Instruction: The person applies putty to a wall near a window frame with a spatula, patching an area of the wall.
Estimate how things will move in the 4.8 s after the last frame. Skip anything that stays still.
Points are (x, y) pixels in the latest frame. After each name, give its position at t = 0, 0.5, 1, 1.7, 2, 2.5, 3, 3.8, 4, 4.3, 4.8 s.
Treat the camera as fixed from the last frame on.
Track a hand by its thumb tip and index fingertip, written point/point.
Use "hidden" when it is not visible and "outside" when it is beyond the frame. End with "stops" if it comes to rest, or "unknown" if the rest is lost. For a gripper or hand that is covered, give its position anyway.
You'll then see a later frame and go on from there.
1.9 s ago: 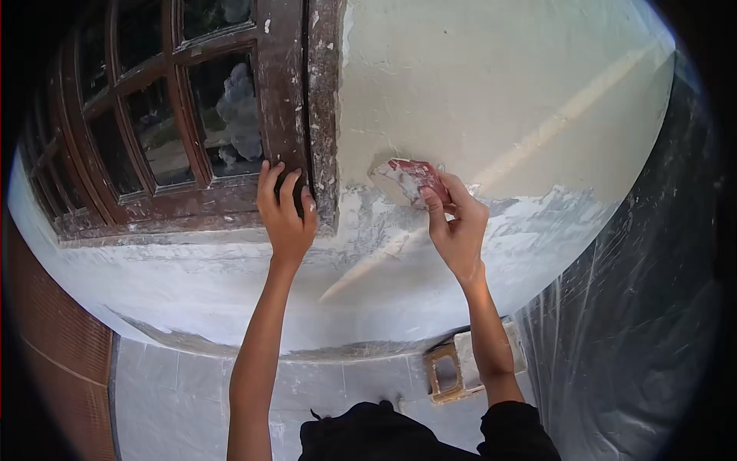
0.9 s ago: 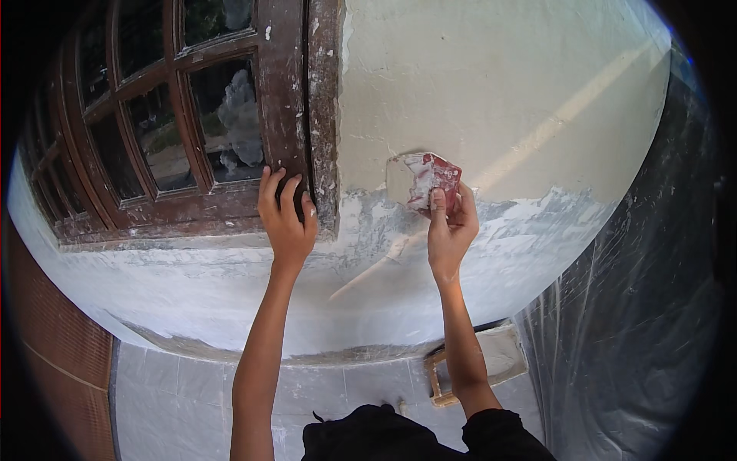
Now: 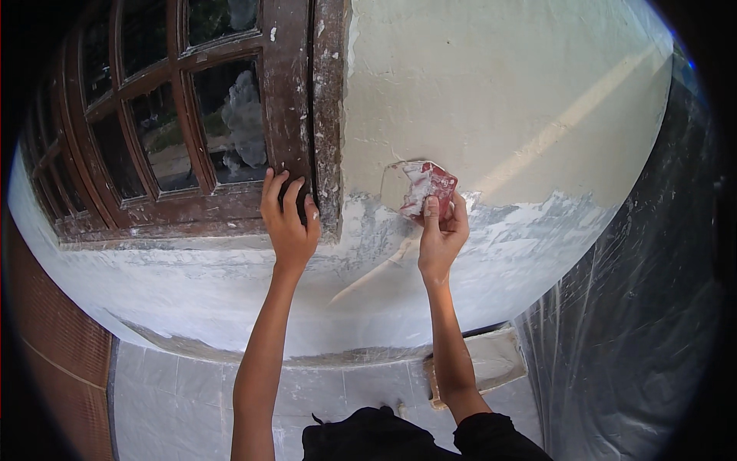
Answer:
red putty spatula: (418, 190) (421, 192) (413, 188) (411, 182) (418, 180) (415, 182) (426, 173) (414, 168) (480, 186) (435, 180) (452, 183)
right hand: (431, 203)/(437, 188) (434, 204)/(440, 190) (427, 200)/(432, 189) (429, 203)/(436, 194) (432, 198)/(439, 190) (435, 200)/(441, 187) (446, 186)/(452, 172) (435, 179)/(440, 167) (487, 195)/(491, 183) (456, 190)/(461, 177) (464, 193)/(468, 181)

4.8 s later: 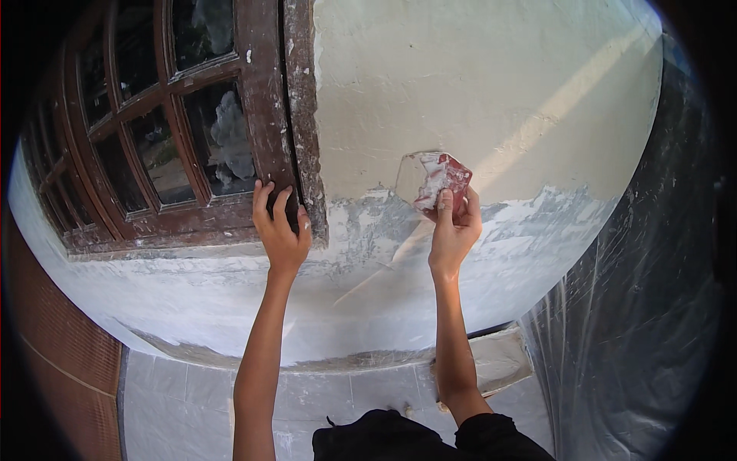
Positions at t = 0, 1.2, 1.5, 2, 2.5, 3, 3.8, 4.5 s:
red putty spatula: (434, 183) (387, 186) (390, 191) (453, 194) (458, 186) (514, 307) (557, 370) (507, 371)
left hand: (299, 210)/(288, 188) (303, 210)/(290, 189) (304, 211)/(291, 190) (304, 211)/(293, 189) (308, 249)/(299, 228) (365, 346)/(357, 325) (476, 397)/(470, 383) (478, 410)/(464, 404)
right hand: (446, 192)/(451, 180) (407, 194)/(413, 182) (403, 203)/(410, 189) (460, 205)/(467, 194) (466, 196)/(473, 187) (529, 314)/(529, 303) (564, 375)/(565, 369) (511, 370)/(511, 365)

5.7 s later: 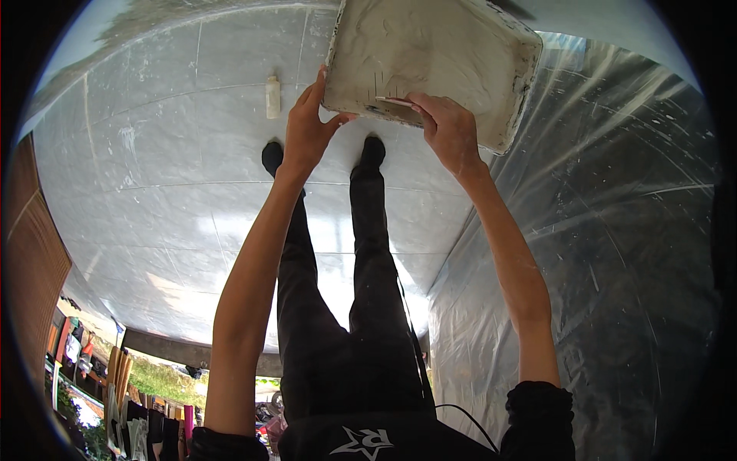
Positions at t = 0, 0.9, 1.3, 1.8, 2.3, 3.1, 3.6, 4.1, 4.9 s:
red putty spatula: (398, 106) (413, 106) (448, 66) hidden hidden hidden hidden hidden hidden
left hand: (353, 116)/(326, 63) (349, 118)/(323, 67) (273, 105)/(226, 57) unknown
right hand: (420, 107)/(412, 97) (428, 98)/(418, 84) (496, 60)/(476, 24) unknown

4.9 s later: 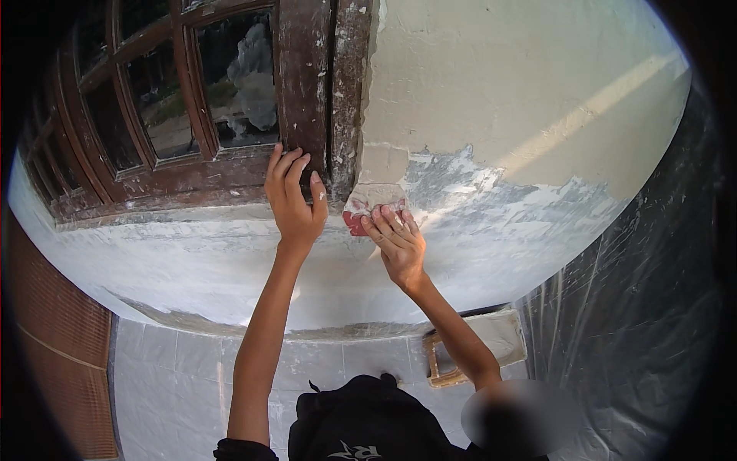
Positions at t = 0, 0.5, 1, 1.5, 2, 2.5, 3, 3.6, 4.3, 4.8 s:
red putty spatula: (373, 210) (431, 188) (404, 154) (439, 153) (407, 154) (439, 157) (458, 167) (420, 160) (434, 178) (417, 174)
left hand: (314, 177)/(305, 156) (318, 172)/(309, 149) (323, 166)/(313, 140) stops
right hand: (382, 235)/(366, 221) (448, 201)/(450, 185) (423, 166)/(429, 146) (448, 166)/(454, 149) (427, 166)/(435, 147) (455, 171)/(460, 156) (466, 180)/(475, 165) (433, 181)/(445, 166) (443, 196)/(453, 184) (432, 192)/(441, 177)

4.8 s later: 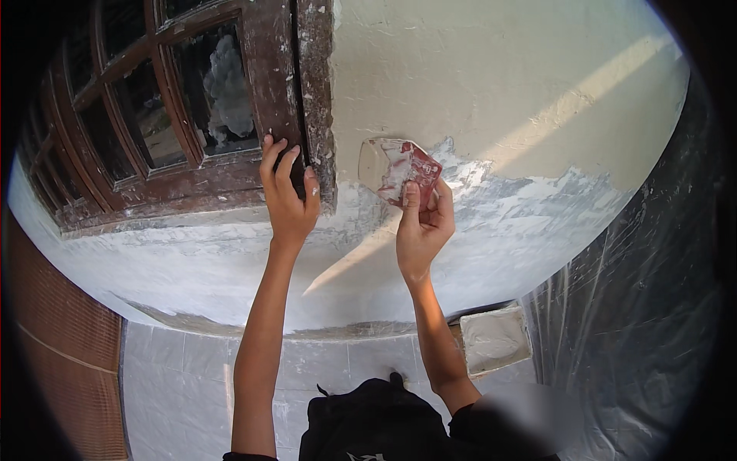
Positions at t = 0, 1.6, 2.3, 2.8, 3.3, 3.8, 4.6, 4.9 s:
red putty spatula: (400, 172) (376, 180) (397, 160) (417, 177) (385, 167) (405, 163) stops
right hand: (415, 189)/(424, 173) (397, 196)/(407, 176) (415, 180)/(428, 163) (424, 186)/(432, 172) (404, 181)/(413, 165) (419, 177)/(430, 165) (418, 180)/(428, 166) (420, 183)/(429, 170)

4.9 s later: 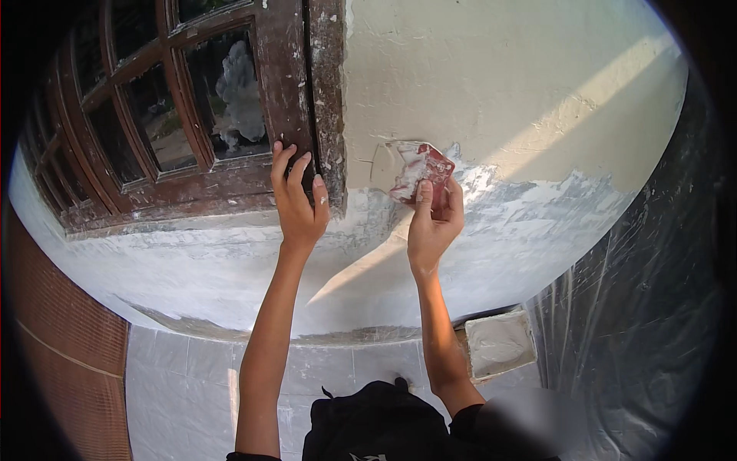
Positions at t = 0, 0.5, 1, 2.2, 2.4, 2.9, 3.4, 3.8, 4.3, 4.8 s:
red putty spatula: (412, 173) (413, 172) (423, 176) (397, 165) (436, 139) (454, 158) (415, 165) (424, 174) (451, 181) (447, 176)
right hand: (428, 188)/(436, 175) (428, 183)/(437, 168) (432, 187)/(440, 172) (425, 163)/(426, 140) (459, 144)/(464, 121) (472, 169)/(480, 150) (427, 182)/(441, 167) (440, 193)/(452, 183) (462, 193)/(475, 180) (465, 185)/(474, 169)

